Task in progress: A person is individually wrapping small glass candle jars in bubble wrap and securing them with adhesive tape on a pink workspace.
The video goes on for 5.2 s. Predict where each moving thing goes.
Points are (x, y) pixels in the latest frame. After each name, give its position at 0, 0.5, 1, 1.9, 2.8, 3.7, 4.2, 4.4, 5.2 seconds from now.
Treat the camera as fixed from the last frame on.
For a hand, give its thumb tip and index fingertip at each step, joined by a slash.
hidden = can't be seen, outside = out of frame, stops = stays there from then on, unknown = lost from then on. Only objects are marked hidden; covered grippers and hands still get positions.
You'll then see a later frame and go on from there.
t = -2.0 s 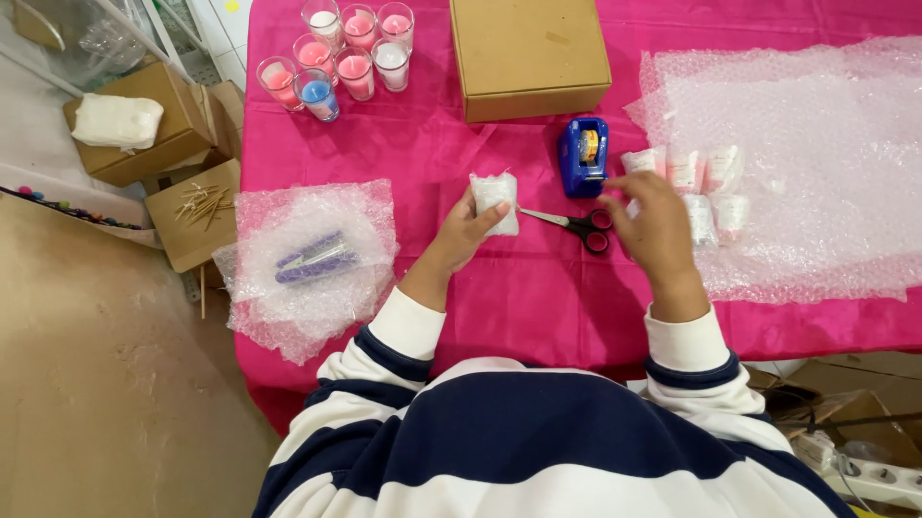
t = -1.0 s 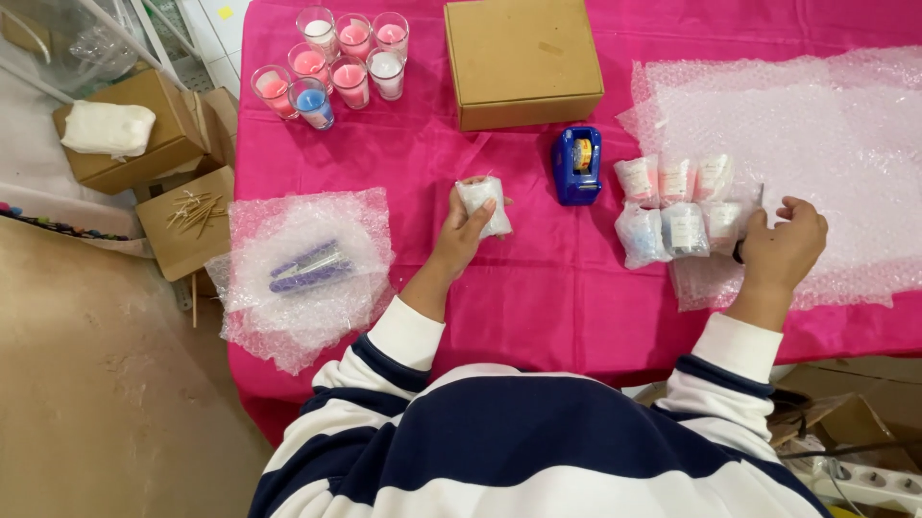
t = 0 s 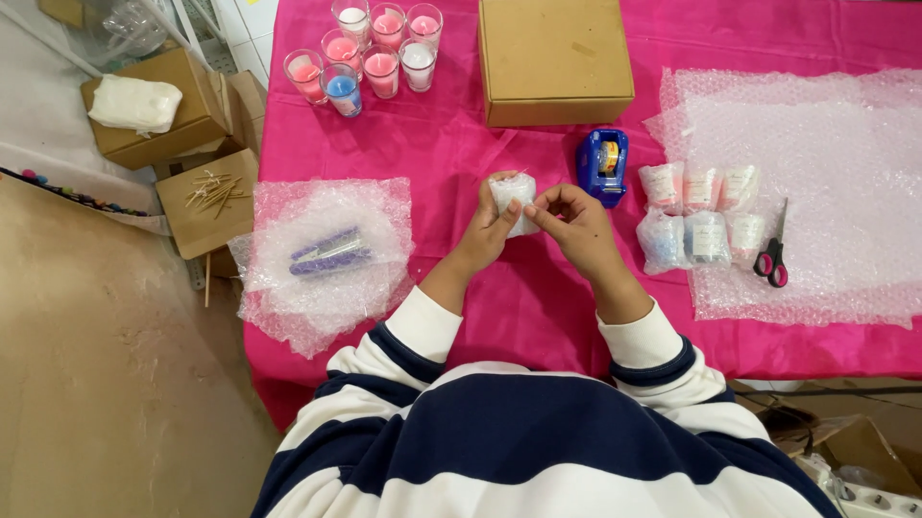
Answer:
bubble-wrapped white candle jar: (514, 204) (515, 206) (529, 208) (517, 197) (520, 197) (518, 198) (521, 198) (518, 197) (499, 187)
strip of clear tape: hidden hidden hidden hidden (614, 172) (612, 192) (614, 202) (614, 205) (540, 146)
left hand: (517, 204)/(515, 175) (516, 203)/(519, 179) (520, 204)/(513, 163) (502, 185)/(507, 181) (510, 186)/(512, 182) (509, 187)/(512, 181) (512, 187)/(514, 181) (506, 184)/(510, 181) (490, 176)/(490, 167)
right hand: (526, 209)/(534, 205) (523, 207)/(541, 190) (539, 203)/(551, 186) (614, 171)/(620, 176) (625, 173)/(619, 179) (622, 195)/(618, 201) (618, 203)/(621, 205) (614, 205)/(613, 210) (538, 151)/(542, 127)

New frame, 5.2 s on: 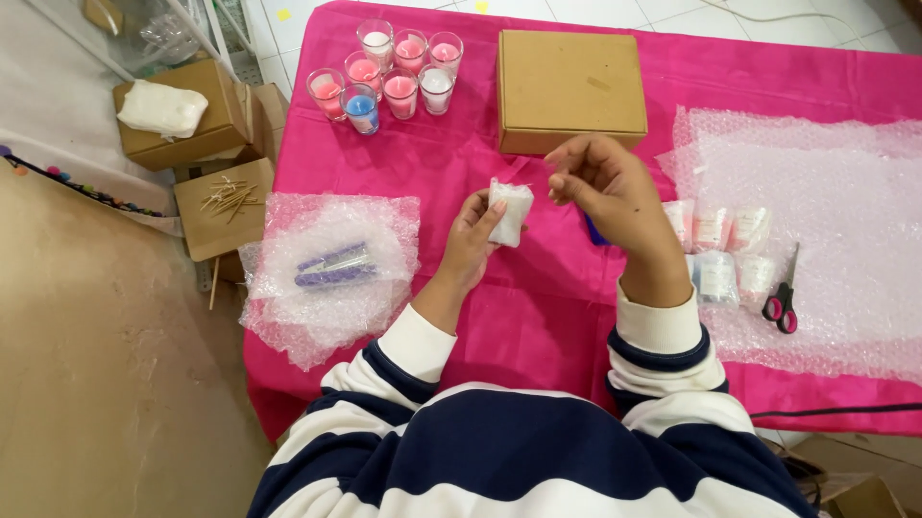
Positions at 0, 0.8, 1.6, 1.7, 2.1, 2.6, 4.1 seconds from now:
strip of clear tape: (552, 176) (529, 181) (513, 180) (513, 180) (512, 183) hidden hidden
left hand: (501, 201)/(501, 192) (504, 201)/(499, 192) (503, 200)/(489, 202) (502, 200)/(489, 203) (499, 198)/(491, 202) (515, 214)/(493, 199) (514, 214)/(495, 197)
right hand: (549, 181)/(555, 157) (530, 193)/(531, 179) (512, 204)/(513, 193) (511, 204)/(513, 192) (507, 207)/(512, 189) (508, 199)/(515, 183) (507, 187)/(523, 184)

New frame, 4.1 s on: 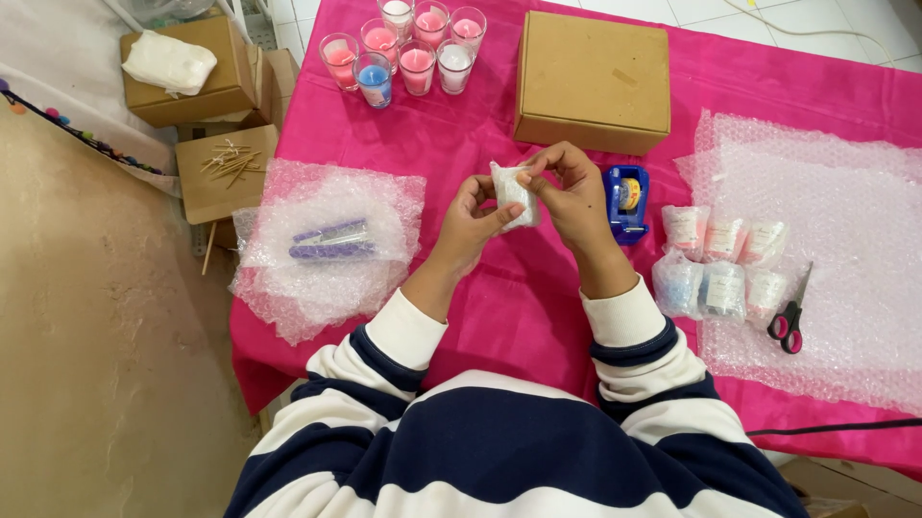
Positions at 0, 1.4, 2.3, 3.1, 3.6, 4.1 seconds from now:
bubble-wrapped white candle jar: (514, 194) (505, 183) (542, 198) (647, 274) (744, 341) (735, 341)
left hand: (518, 203)/(501, 184) (518, 208)/(488, 173) (512, 192)/(516, 180) (633, 257)/(636, 239) (693, 323)/(705, 275) (673, 319)/(708, 282)
right hand: (514, 173)/(531, 171) (516, 187)/(521, 183) (526, 220)/(562, 161) (632, 311)/(674, 265) (730, 355)/(770, 329) (735, 361)/(762, 338)

